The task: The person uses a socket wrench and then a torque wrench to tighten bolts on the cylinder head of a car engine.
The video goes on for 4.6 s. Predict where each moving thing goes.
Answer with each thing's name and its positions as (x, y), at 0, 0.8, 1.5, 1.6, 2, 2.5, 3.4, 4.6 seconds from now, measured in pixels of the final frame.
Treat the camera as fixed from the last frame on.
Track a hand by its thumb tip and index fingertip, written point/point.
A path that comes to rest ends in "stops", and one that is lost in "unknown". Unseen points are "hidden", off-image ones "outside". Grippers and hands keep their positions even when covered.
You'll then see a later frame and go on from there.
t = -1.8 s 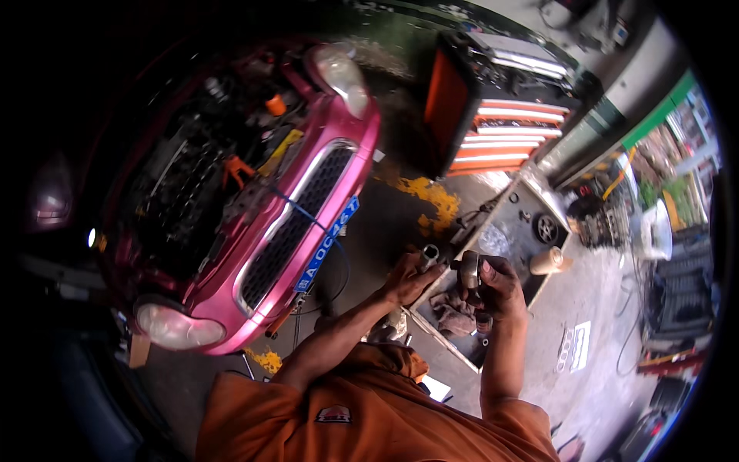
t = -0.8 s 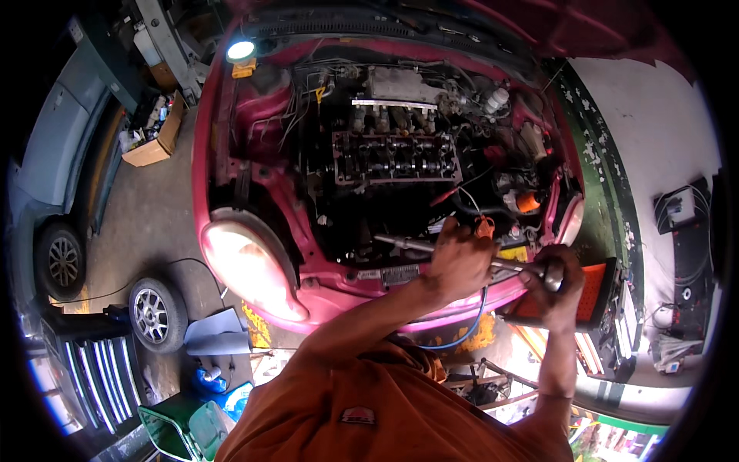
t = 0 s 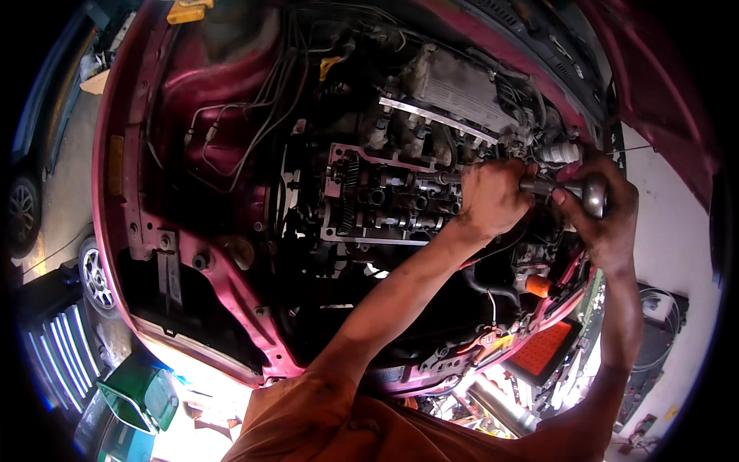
ratchet wrench with orange grip: (593, 196) (583, 163) (587, 182) (585, 163) (598, 229) (577, 187) (597, 235) (592, 192)
long steel socket extension bar: (497, 182) (485, 170) (491, 174) (478, 171) (483, 168) (484, 176) (488, 169) (488, 186)
left hand: (534, 173)/(517, 185) (548, 175)/(542, 165) (555, 186)/(549, 177) (547, 174)/(540, 163) (537, 171)/(533, 167) (534, 188)/(530, 182) (522, 173)/(522, 167) (517, 189)/(511, 181)
right hand: (562, 193)/(582, 182) (556, 171)/(568, 150) (555, 192)/(563, 151) (559, 154)/(569, 146) (565, 150)/(578, 165) (565, 168)/(566, 169) (563, 144)/(571, 164) (574, 165)/(567, 172)

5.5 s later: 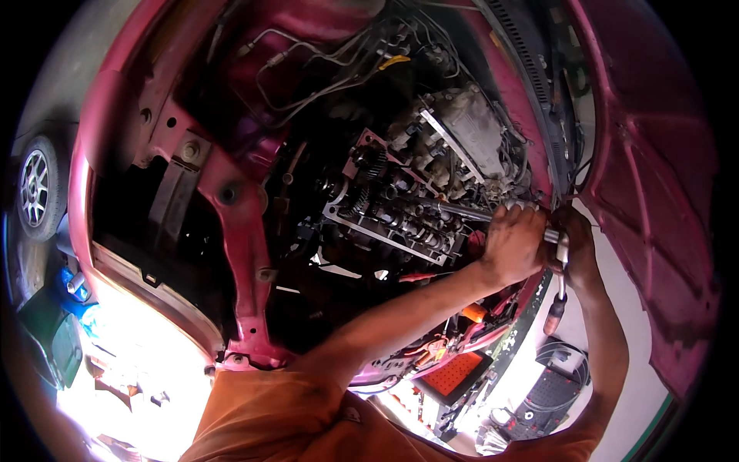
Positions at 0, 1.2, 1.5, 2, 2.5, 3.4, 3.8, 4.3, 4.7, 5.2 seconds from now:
ratchet wrench with orange grip: (561, 277) (557, 257) (556, 260) (558, 277) (557, 257) (557, 284) (555, 291) (565, 248) (562, 255) (560, 245)
left hand: (546, 238)/(539, 228) (524, 247)/(523, 242) (521, 250)/(518, 245) (537, 229)/(528, 230) (531, 257)/(527, 247) (537, 239)/(530, 231) (535, 245)/(532, 234) (527, 246)/(525, 237) (530, 253)/(525, 243) (527, 240)/(527, 228)
right hand: (562, 219)/(556, 223) (544, 245)/(552, 236) (549, 245)/(556, 239) (552, 224)/(555, 221) (557, 245)/(552, 234) (564, 217)/(550, 232) (562, 225)/(552, 236) (559, 225)/(554, 220) (557, 247)/(549, 233) (556, 221)/(550, 225)

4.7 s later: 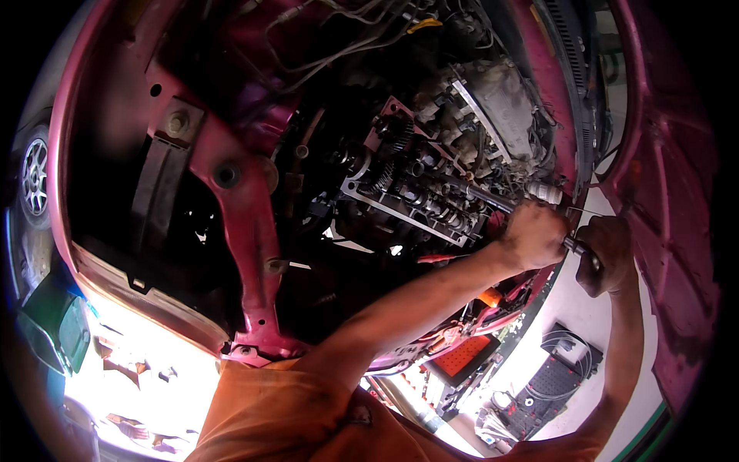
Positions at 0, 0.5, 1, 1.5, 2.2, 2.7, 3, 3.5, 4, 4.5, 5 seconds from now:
ratchet wrench with orange grip: (595, 256) (593, 245) (605, 237) (601, 256) (619, 208) (601, 240) (621, 213) (620, 255) (580, 302) (593, 272) (590, 264)
long steel socket extension bar: (508, 208) (502, 203) (519, 195) (516, 191) (514, 204) (514, 201) (515, 207) (522, 211) (509, 219) (508, 224) (510, 225)
left hand: (557, 247)/(553, 235) (556, 233)/(557, 220) (570, 221)/(571, 211) (566, 218)/(565, 210) (557, 244)/(555, 241) (561, 230)/(559, 227) (556, 244)/(554, 240) (571, 239)/(567, 236) (556, 241)/(554, 238) (547, 262)/(544, 261) (556, 256)/(550, 254)
right hand: (590, 246)/(584, 231) (592, 219)/(584, 221) (609, 224)/(598, 222) (608, 203)/(592, 208) (597, 234)/(597, 223) (600, 223)/(596, 228) (599, 231)/(597, 230) (609, 251)/(604, 246) (601, 234)/(583, 253) (589, 263)/(585, 259) (590, 249)/(585, 250)

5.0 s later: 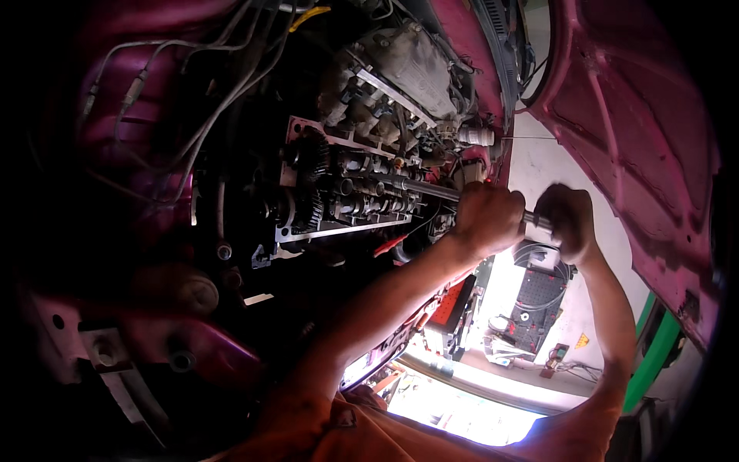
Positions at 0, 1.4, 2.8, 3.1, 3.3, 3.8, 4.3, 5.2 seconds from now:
ratchet wrench with orange grip: (554, 229) (559, 222) (563, 255) (545, 276) (551, 258) (540, 285) (559, 272) (563, 220)
long steel socket extension bar: (458, 198) (457, 191) (459, 231) (452, 217) (456, 220) (452, 211) (468, 228) (456, 218)
left hand: (514, 216)/(508, 216) (514, 203)/(510, 201) (511, 253)/(508, 254) (512, 244)/(506, 242) (515, 243)/(511, 242) (511, 224)/(506, 227) (519, 256)/(516, 255) (506, 242)/(505, 242)
right hand: (552, 214)/(546, 213) (556, 207)/(549, 209) (551, 267)/(545, 258) (545, 242)/(535, 237) (547, 245)/(545, 241) (551, 215)/(533, 227) (558, 259)/(551, 247) (542, 253)/(540, 240)

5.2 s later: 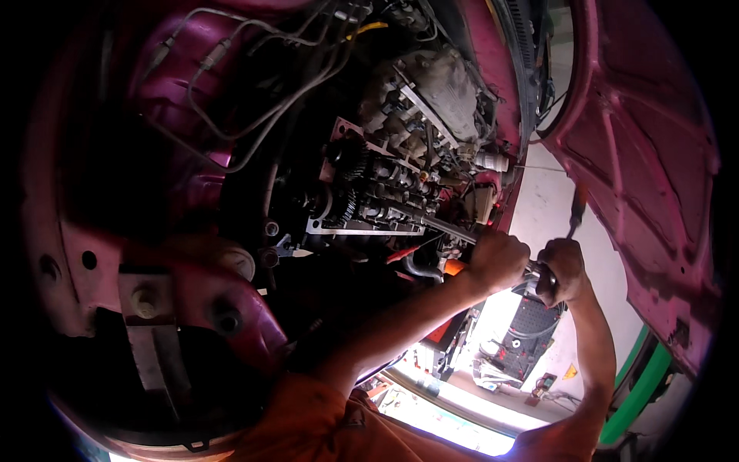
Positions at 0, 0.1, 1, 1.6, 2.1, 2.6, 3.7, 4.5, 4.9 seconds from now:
ratchet wrench with orange grip: (566, 245) (545, 286) (544, 289) (548, 283) (540, 304) (561, 259) (550, 298) (550, 276) (535, 294)
long steel socket extension bar: (469, 237) (467, 233) (466, 233) (470, 234) (464, 234) (465, 240) (466, 248) (466, 254) (470, 247)
left hand: (512, 263)/(511, 262) (522, 248)/(518, 251) (518, 255)/(515, 256) (519, 252)/(520, 250) (514, 262)/(511, 262) (514, 270)/(511, 268) (525, 265)/(522, 264) (515, 277)/(508, 270) (511, 261)/(511, 248)
right hand: (545, 273)/(544, 261) (551, 247)/(544, 253) (547, 255)/(543, 254) (546, 271)/(543, 256) (550, 254)/(536, 259) (549, 270)/(541, 262) (559, 263)/(549, 272) (530, 351)/(533, 311) (547, 284)/(542, 282)

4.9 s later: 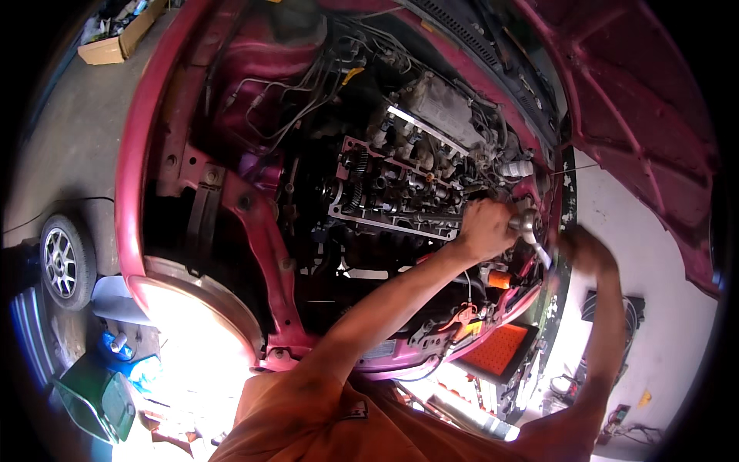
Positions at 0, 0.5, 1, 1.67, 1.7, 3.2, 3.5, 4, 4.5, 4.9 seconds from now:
ratchet wrench with orange grip: (540, 252) (518, 257) (498, 152) (513, 165) (520, 170) (517, 148) (528, 170) (532, 163) (536, 160) (539, 198)
long steel socket extension bar: (464, 219) (456, 212) (457, 216) (462, 219) (459, 219) (447, 213) (444, 219) (442, 214) (445, 211) (452, 211)
left hand: (510, 226)/(508, 213) (494, 212)/(491, 202) (502, 219)/(499, 209) (507, 224)/(505, 213) (503, 224)/(499, 214) (493, 216)/(490, 211) (487, 220)/(484, 213) (488, 220)/(487, 209) (491, 218)/(486, 217) (490, 217)/(486, 218)
right hand: (546, 234)/(548, 239) (524, 253)/(524, 245) (522, 215)/(510, 198) (521, 224)/(514, 213) (526, 200)/(522, 194) (502, 249)/(504, 200) (508, 226)/(509, 212) (505, 221)/(511, 211) (514, 212)/(510, 206) (525, 209)/(524, 207)

